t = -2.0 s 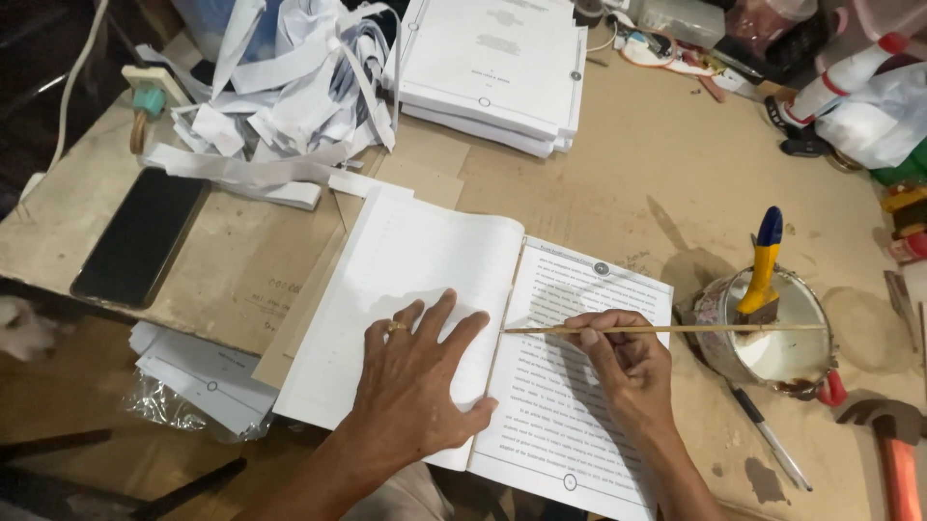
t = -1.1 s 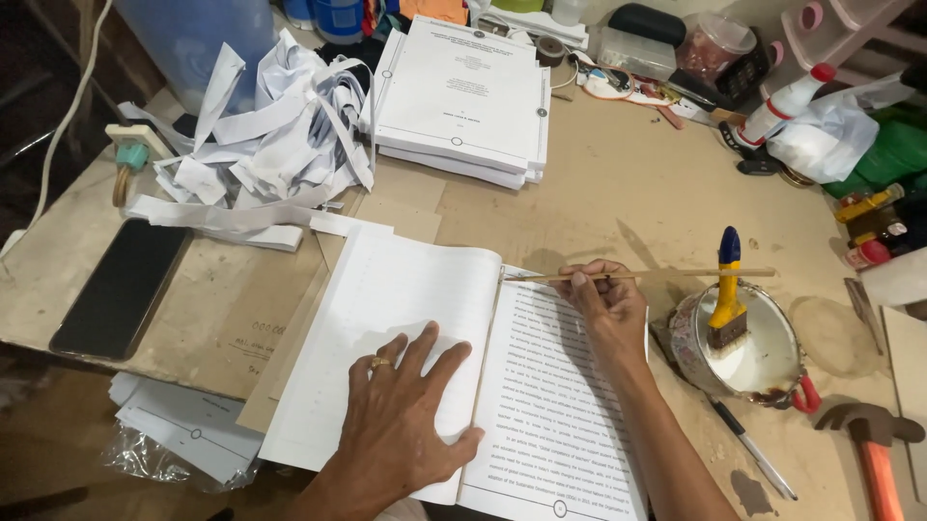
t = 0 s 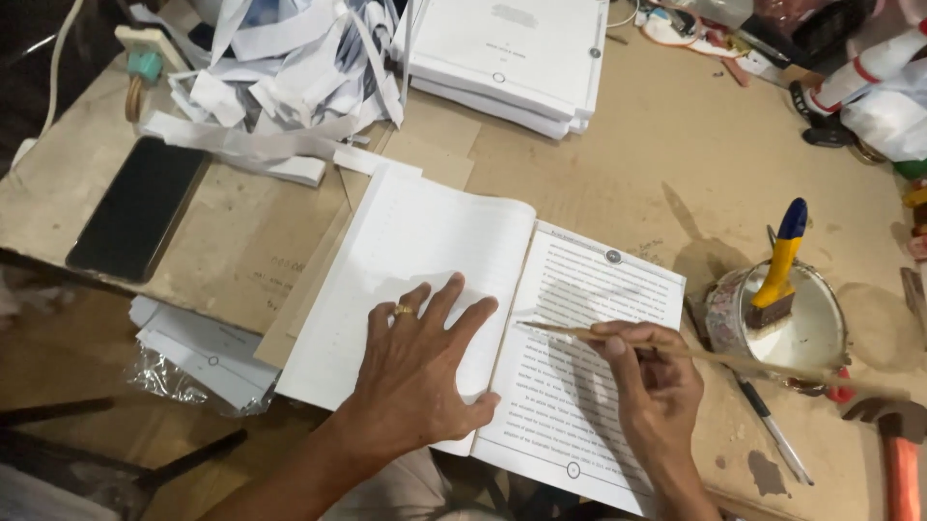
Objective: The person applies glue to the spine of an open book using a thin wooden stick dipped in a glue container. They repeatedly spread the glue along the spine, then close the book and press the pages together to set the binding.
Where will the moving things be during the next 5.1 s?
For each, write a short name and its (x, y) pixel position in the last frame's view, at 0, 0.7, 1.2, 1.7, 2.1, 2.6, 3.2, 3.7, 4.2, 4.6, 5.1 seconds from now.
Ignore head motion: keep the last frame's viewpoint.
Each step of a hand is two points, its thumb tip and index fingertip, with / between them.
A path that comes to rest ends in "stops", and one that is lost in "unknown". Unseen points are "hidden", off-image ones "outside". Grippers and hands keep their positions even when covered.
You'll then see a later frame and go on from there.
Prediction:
thin wooden glue stick: (710, 357) (708, 390) (600, 475) (617, 483) (907, 475) outside outside (792, 459) (679, 398) (678, 387) (677, 397)
left hand: (489, 405)/(488, 305) (486, 423)/(488, 304) stops
right hand: (615, 341)/(616, 336) (593, 364)/(599, 362) (569, 443)/(562, 432) (591, 463)/(580, 465) (880, 427)/(828, 430) (865, 392)/(863, 390) (921, 443)/(917, 439) (730, 428)/(726, 430) (600, 376)/(601, 371) (596, 361)/(595, 359) (586, 366)/(587, 360)

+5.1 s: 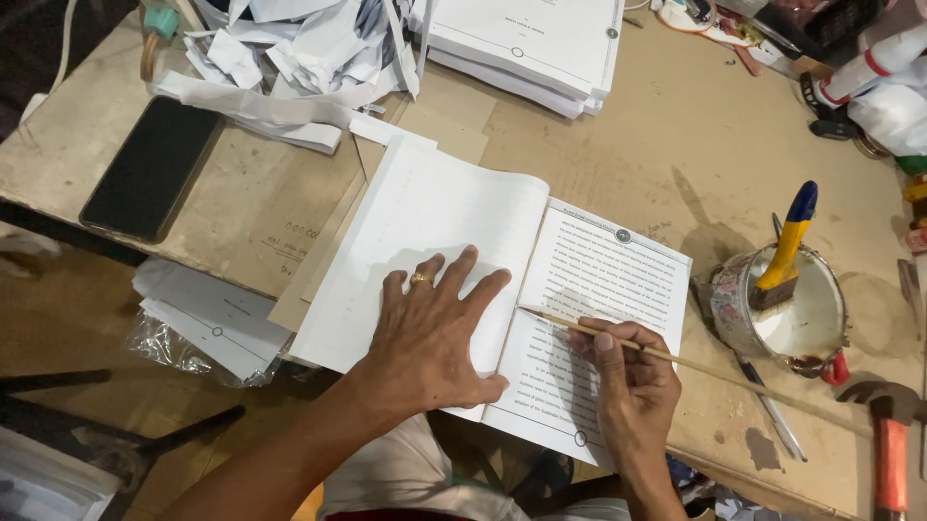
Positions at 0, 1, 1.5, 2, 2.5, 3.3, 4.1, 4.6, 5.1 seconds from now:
thin wooden glue stick: (692, 368) (634, 448) (634, 446) (804, 487) outside outside (695, 392) (686, 381) (686, 376)
left hand: (499, 390)/(503, 276) (496, 390)/(501, 276) (497, 392)/(502, 276) (490, 402)/(503, 272) (486, 408)/(496, 294) (485, 411)/(494, 295) (494, 413)/(507, 298) stops
right hand: (603, 338)/(603, 332) (584, 410)/(573, 406) (579, 414)/(569, 405) (738, 429)/(730, 434) (846, 363)/(847, 359) outside/(924, 414) (612, 372)/(612, 366) (604, 358)/(603, 354) (599, 352)/(599, 347)

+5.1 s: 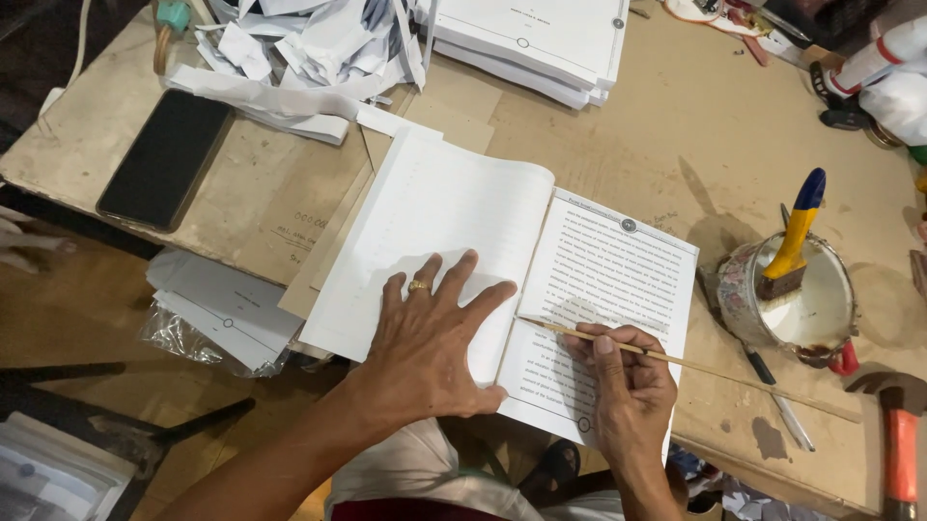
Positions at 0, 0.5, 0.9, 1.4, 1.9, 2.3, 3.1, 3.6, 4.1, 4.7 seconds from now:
thin wooden glue stick: (688, 365) (637, 446) (589, 482) (518, 450) (510, 463) outside outside (851, 479) (696, 431) (679, 438)
left hand: (494, 403)/(509, 290) (494, 402)/(508, 290) (482, 420)/(507, 286) (483, 420)/(507, 285) (467, 418)/(515, 307) (463, 415)/(519, 312) (498, 406)/(508, 305) (512, 401)/(517, 307) (512, 404)/(516, 305) (508, 410)/(514, 305)
right hand: (602, 341)/(602, 337) (574, 409)/(564, 404) (558, 451)/(547, 456) (514, 495)/(524, 480) outside/(533, 502) outside/(913, 375) outside/(926, 382) (812, 435)/(796, 441) (593, 390)/(592, 387) (577, 398)/(579, 391)

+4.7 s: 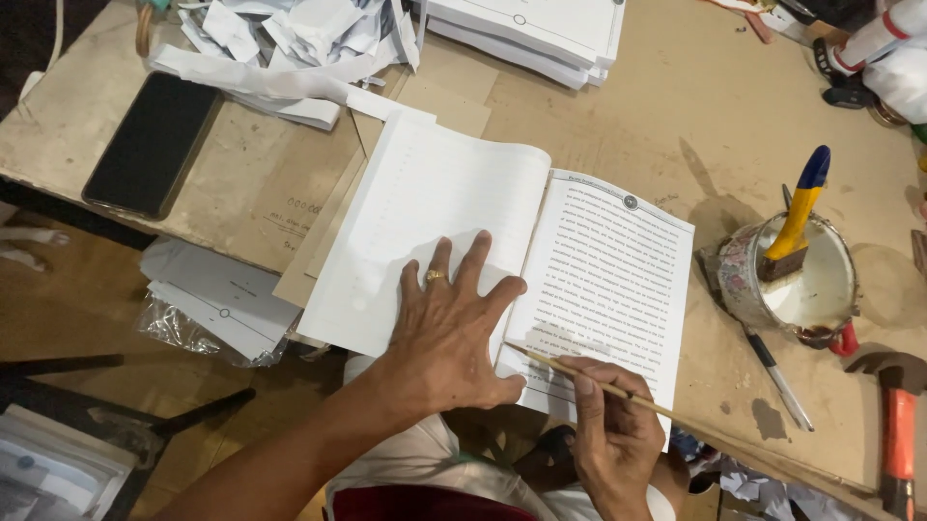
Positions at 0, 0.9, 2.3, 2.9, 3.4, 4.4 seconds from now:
thin wooden glue stick: (687, 421) (588, 473) (521, 451) (548, 458) (579, 488) (512, 464)
left hand: (512, 396)/(517, 290) (463, 411)/(517, 283) (449, 404)/(512, 286) (467, 402)/(516, 345) (488, 406)/(519, 354) (479, 410)/(521, 353)
right hand: (583, 382)/(584, 375) (567, 516)/(555, 449) (515, 515)/(526, 489) outside/(553, 504) (563, 468)/(549, 468) (516, 519)/(519, 505)

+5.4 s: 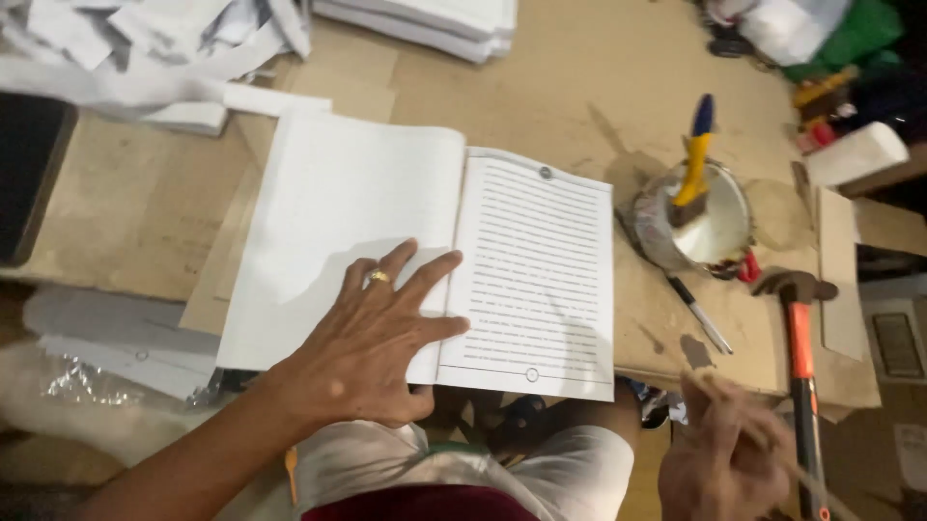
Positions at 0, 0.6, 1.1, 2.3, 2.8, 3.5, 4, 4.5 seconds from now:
thin wooden glue stick: (789, 463) (607, 442) (596, 436) (797, 264) (795, 290) (759, 237) (789, 250) (789, 250)
white printed book: (437, 263) (439, 263) (438, 261) (447, 277) (452, 287) (457, 267) (538, 310) (512, 328)
left hand: (423, 403)/(466, 332) (414, 403)/(459, 337) (413, 403)/(457, 336) (307, 428)/(302, 422) (341, 353)/(343, 379) (416, 343)/(406, 329) (499, 391)/(540, 340) (543, 461)/(536, 362)
right hand: (719, 403)/(691, 409) (527, 415)/(529, 415) (523, 412)/(523, 407) (777, 250)/(775, 254) (806, 314)/(815, 299) (740, 253)/(756, 228) (805, 312)/(827, 285) (686, 354)/(671, 337)

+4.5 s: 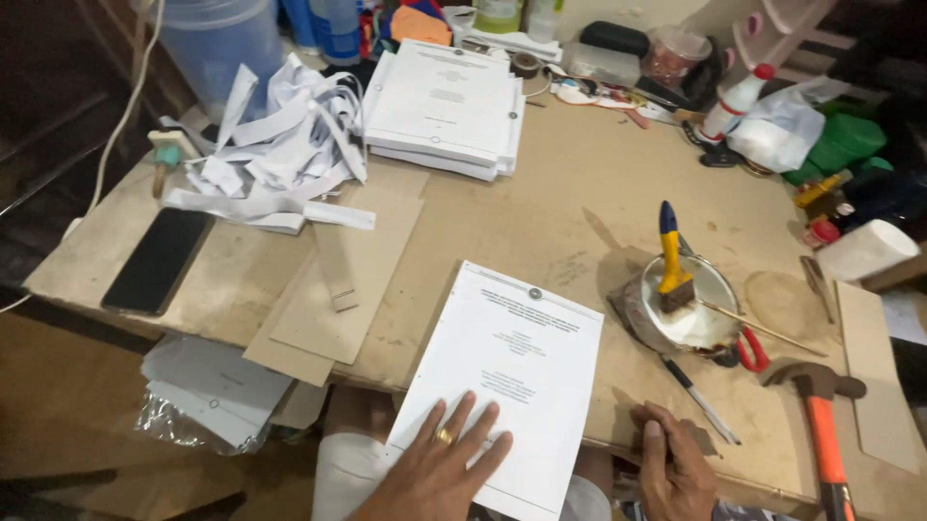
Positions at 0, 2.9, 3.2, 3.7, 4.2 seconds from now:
white printed book: (500, 394) (532, 463) (587, 350) (566, 327) (535, 349)
left hand: outside/(505, 417) (441, 466)/(457, 440) (427, 376)/(430, 342) (434, 332)/(435, 314) (414, 317)/(424, 294)
right hand: (652, 424)/(641, 408) (606, 502)/(600, 489) (659, 421)/(670, 400) (652, 357)/(661, 331) (656, 370)/(662, 320)

